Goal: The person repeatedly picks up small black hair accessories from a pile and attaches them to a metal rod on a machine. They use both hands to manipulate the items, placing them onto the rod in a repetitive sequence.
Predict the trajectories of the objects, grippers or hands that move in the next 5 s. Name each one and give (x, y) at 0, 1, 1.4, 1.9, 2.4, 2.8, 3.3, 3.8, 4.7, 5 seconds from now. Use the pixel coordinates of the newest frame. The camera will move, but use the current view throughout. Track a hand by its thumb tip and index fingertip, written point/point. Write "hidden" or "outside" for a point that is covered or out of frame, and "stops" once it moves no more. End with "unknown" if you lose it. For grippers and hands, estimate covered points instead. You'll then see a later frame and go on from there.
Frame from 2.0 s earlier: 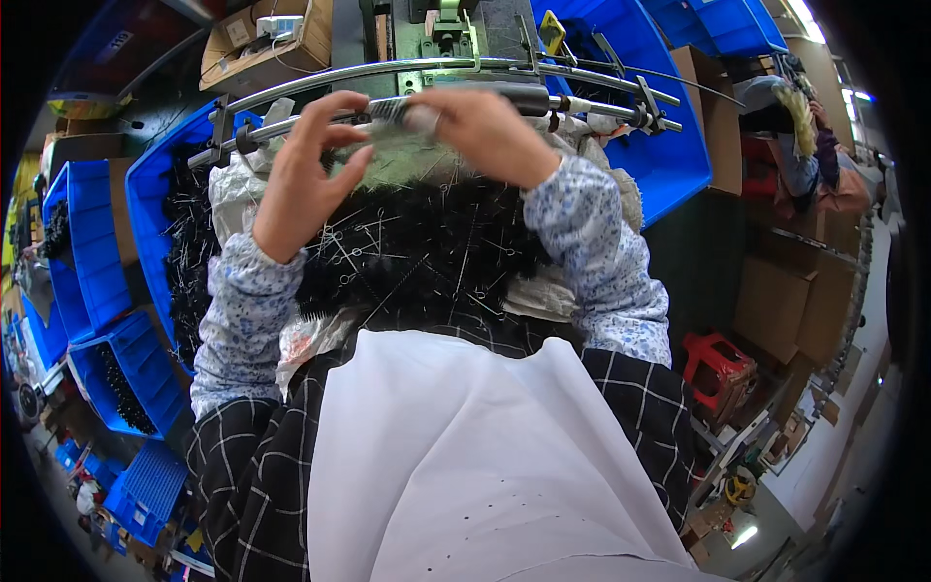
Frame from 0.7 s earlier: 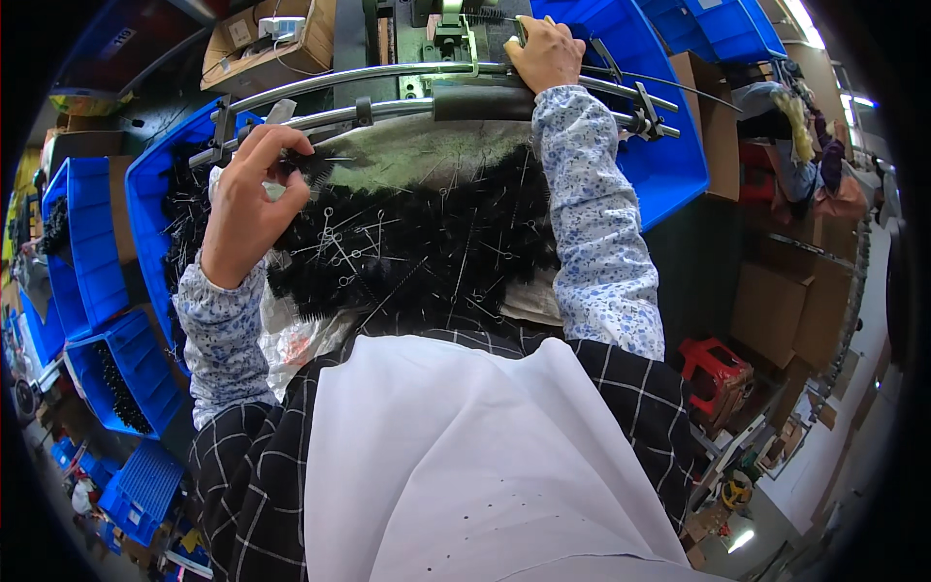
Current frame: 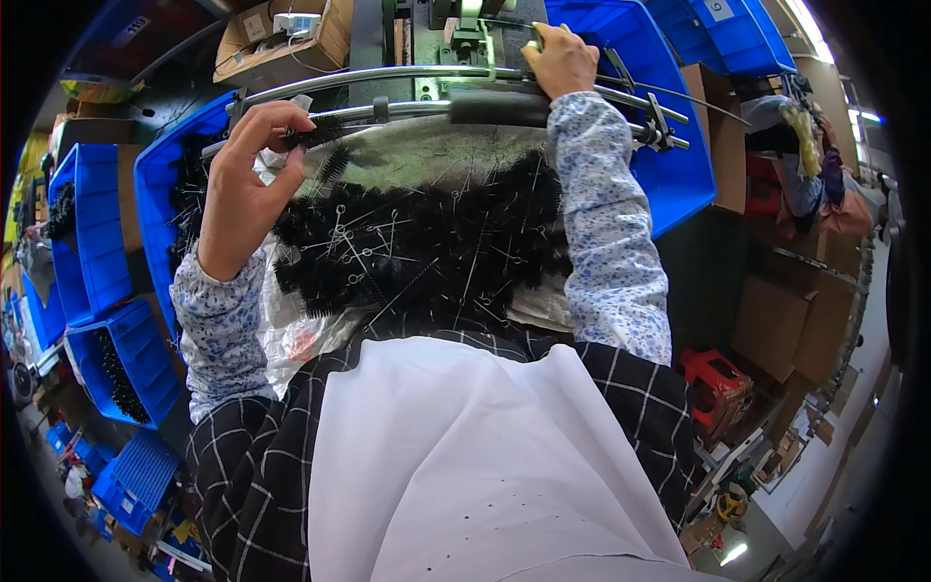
black bristle wire brush: (305, 135) (507, 29) (507, 25) (502, 19) (467, 20) (506, 22) hidden hidden hidden hidden
black bristle wire brush: hidden hidden (327, 210) (312, 168) (311, 139) (303, 128) (375, 131) (468, 42) (512, 22) (511, 26)
black bristle wire brush: hidden hidden hidden hidden hidden hidden hidden hidden (293, 208) (282, 174)
sliding machine carriage with black grip: (499, 108) (506, 108) (502, 109) (503, 108) (452, 107) (491, 107) (494, 110) stops
left hand: (297, 152)/(306, 122) (334, 199)/(338, 160) (328, 221)/(331, 196) (313, 172)/(311, 151) (307, 150)/(301, 127) (281, 146)/(282, 122) (357, 146)/(359, 115) (325, 196)/(336, 157) (303, 217)/(304, 196) (293, 184)/(289, 159)
right hand: (525, 43)/(535, 26) (517, 43)/(516, 34) (527, 32)/(521, 19) (519, 32)/(523, 8) (486, 40)/(497, 22) (519, 42)/(531, 21) (621, 24)/(628, 16) (487, 57)/(490, 43) (524, 38)/(538, 16) (531, 44)/(541, 23)

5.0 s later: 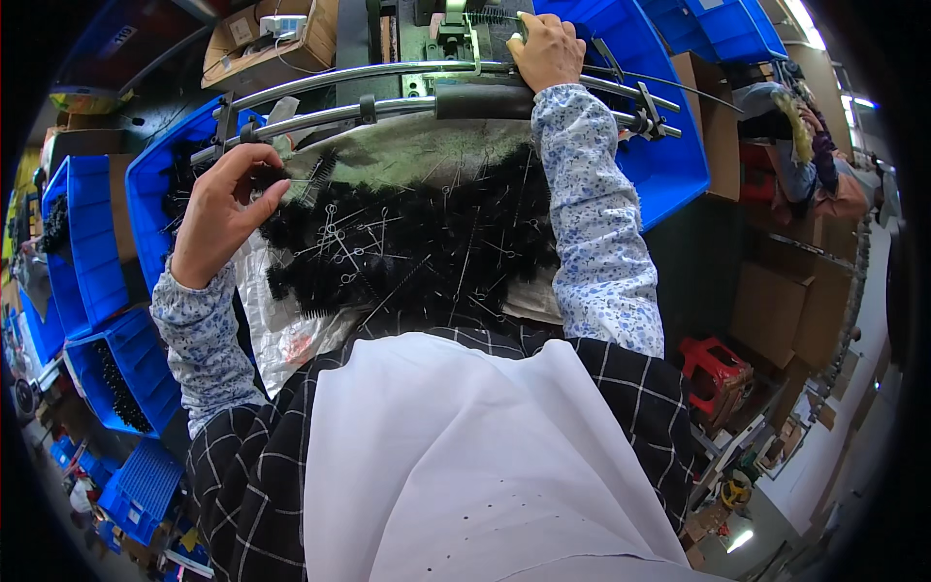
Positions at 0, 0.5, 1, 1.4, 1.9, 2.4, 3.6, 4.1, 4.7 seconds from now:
black bristle wire brush: (493, 19) (467, 15) (455, 15) (507, 18) (511, 15) (504, 21) hidden hidden hidden
black bristle wire brush: (269, 179) (287, 178) (292, 165) (296, 141) (362, 137) (354, 140) (384, 118) (500, 15) (494, 14)
sliding machine carriage with black grip: (484, 102) (459, 101) (441, 101) (505, 100) (511, 102) (511, 102) (511, 102) (501, 101) (500, 102)
left hand: (280, 188)/(275, 163) (296, 189)/(290, 163) (300, 176)/(298, 151) (289, 155)/(289, 128) (340, 147)/(336, 125) (339, 153)/(338, 122) (359, 141)/(356, 116) (283, 227)/(277, 204) (295, 227)/(284, 211)
right hand: (514, 36)/(524, 14) (490, 34)/(501, 11) (476, 34)/(486, 14) (548, 22)/(547, 12) (584, 19)/(584, 8) (525, 11)/outside (446, 69)/(435, 45) (524, 22)/(511, 5) (507, 24)/(502, 4)

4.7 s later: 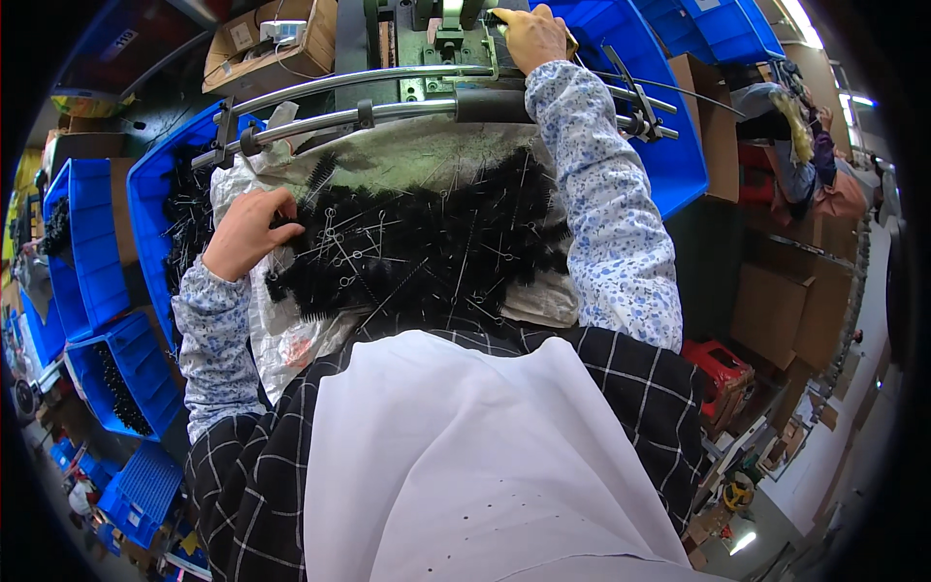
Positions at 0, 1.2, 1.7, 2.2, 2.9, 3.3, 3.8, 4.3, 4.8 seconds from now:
black bristle wire brush: (492, 19) (474, 19) (516, 10) hidden hidden hidden hidden hidden hidden
black bristle wire brush: (288, 221) (312, 153) (342, 127) (379, 114) (486, 21) (475, 18) (482, 19) (448, 18) (500, 20)
black bristle wire brush: hidden hidden hidden hidden (269, 205) (280, 181) (256, 140) (278, 130) (313, 126)
sliding machine carriage with black grip: (498, 106) (467, 104) (498, 106) (498, 106) (486, 107) (481, 105) (475, 105) (436, 105) (504, 104)
left hand: (295, 231)/(285, 215) (289, 167)/(281, 151) (318, 144)/(314, 125) (353, 153)/(348, 115) (264, 216)/(264, 195) (273, 192)/(275, 170) (244, 160)/(233, 138) (257, 147)/(246, 128) (289, 136)/(282, 121)
right hand: (505, 29)/(500, 9) (497, 42)/(507, 19) (575, 21)/(575, 15) (413, 118)/(412, 90) (506, 31)/(502, 19) (499, 27)/(492, 11) (499, 41)/(512, 19) (476, 39)/(486, 20) (544, 22)/(538, 16)

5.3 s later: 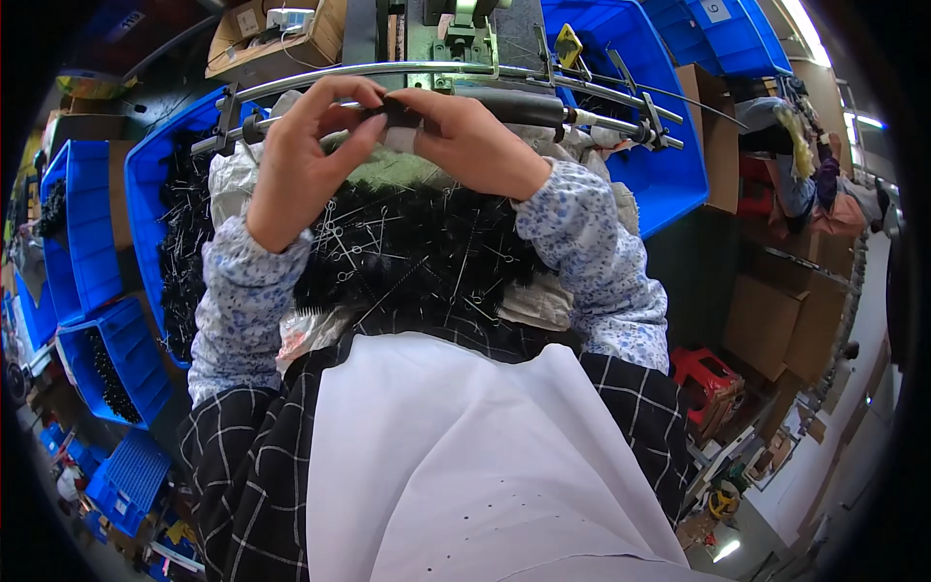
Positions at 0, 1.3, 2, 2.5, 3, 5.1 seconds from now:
black bristle wire brush: (397, 112) (506, 19) (481, 17) hidden hidden hidden
black bristle wire brush: hidden (226, 157) (284, 135) (326, 122) (433, 72) (502, 18)
sliding machine carriage with black grip: (515, 106) (501, 107) (466, 102) (516, 110) (516, 110) (492, 103)
left hand: (373, 125)/(364, 88) (235, 167)/(228, 130) (283, 144)/(276, 117) (302, 136)/(311, 112) (338, 167)/(334, 116) (263, 143)/(263, 116)
right hand: (401, 131)/(388, 102) (525, 42)/(540, 18) (501, 39)/(514, 20) (595, 21)/(595, 16) (456, 85)/(445, 62) (515, 39)/(525, 20)

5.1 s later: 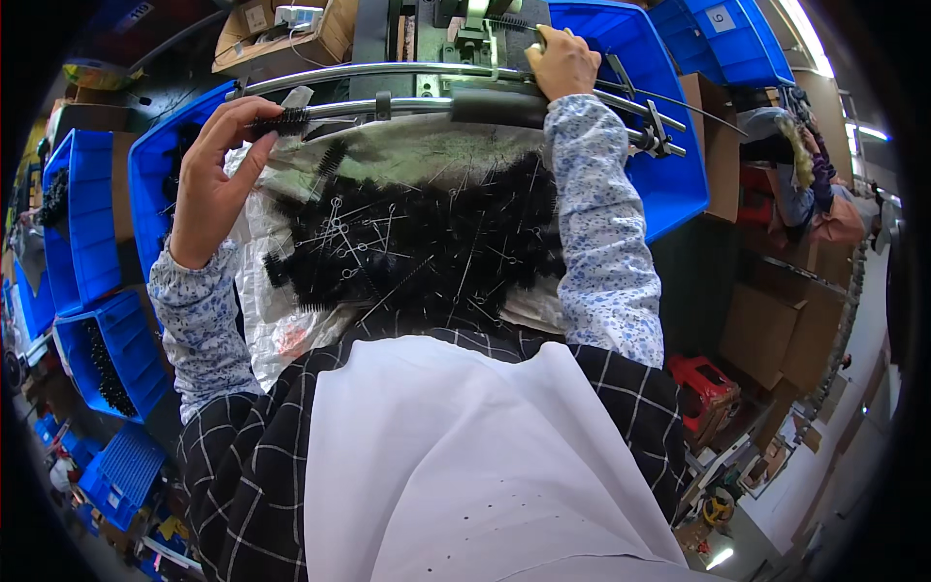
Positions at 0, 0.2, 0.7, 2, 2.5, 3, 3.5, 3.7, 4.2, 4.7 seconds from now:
black bristle wire brush: (285, 122) (318, 112) (397, 106) (513, 25) (464, 20) (522, 27) hidden hidden hidden hidden
black bristle wire brush: hidden hidden hidden (282, 205) (273, 184) (301, 150) (395, 121) (374, 138) (511, 28) (503, 24)
sliding machine carriage with black grip: (499, 106) (516, 109) (526, 111) (503, 109) (440, 106) (517, 108) (528, 110) (528, 110) (502, 109) (502, 109)
left hand: (274, 137)/(276, 109) (306, 128)/(310, 99) (392, 122)/(394, 86) (263, 219)/(275, 192) (278, 191)/(277, 168) (312, 139)/(317, 129) (371, 88)/(393, 86) (354, 103)/(378, 95) (304, 206)/(297, 190) (274, 205)/(267, 189)
right hand: (522, 44)/(533, 26) (558, 30)/(555, 25) (436, 121)/(427, 91) (533, 45)/(547, 25) (482, 41)/(494, 21) (560, 32)/(562, 27) (430, 121)/(425, 90) (403, 139)/(386, 114) (531, 34)/(522, 21) (521, 31)/(516, 16)

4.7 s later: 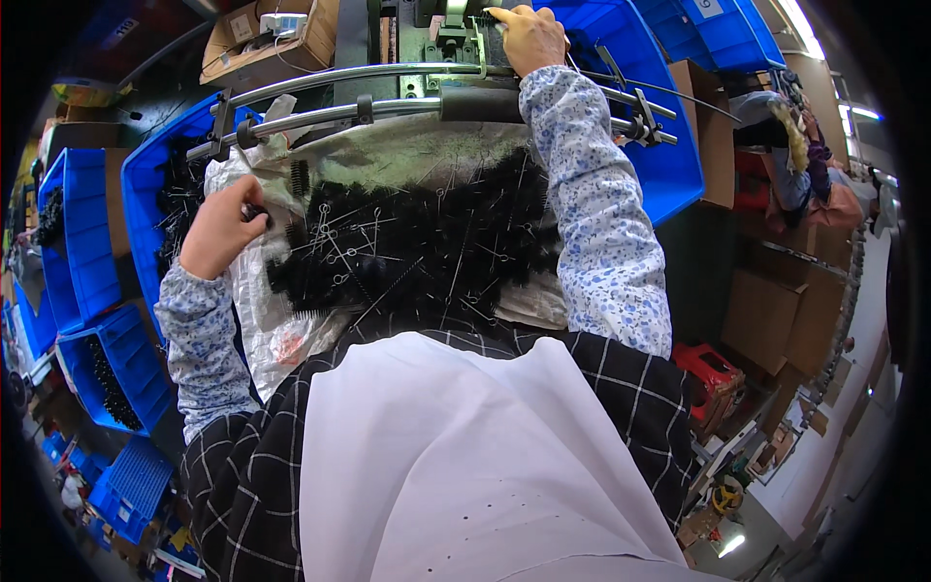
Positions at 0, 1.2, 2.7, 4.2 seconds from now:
black bristle wire brush: (255, 214) (276, 128) (482, 18) hidden
black bristle wire brush: (300, 178) (300, 178) hidden (337, 120)
left hand: (262, 216)/(254, 200) (261, 139)/(255, 122) (301, 184)/(291, 158) (328, 137)/(327, 102)
right hand: (500, 25)/(494, 10) (530, 26)/(535, 18) (491, 27)/(490, 12) (597, 21)/(595, 12)

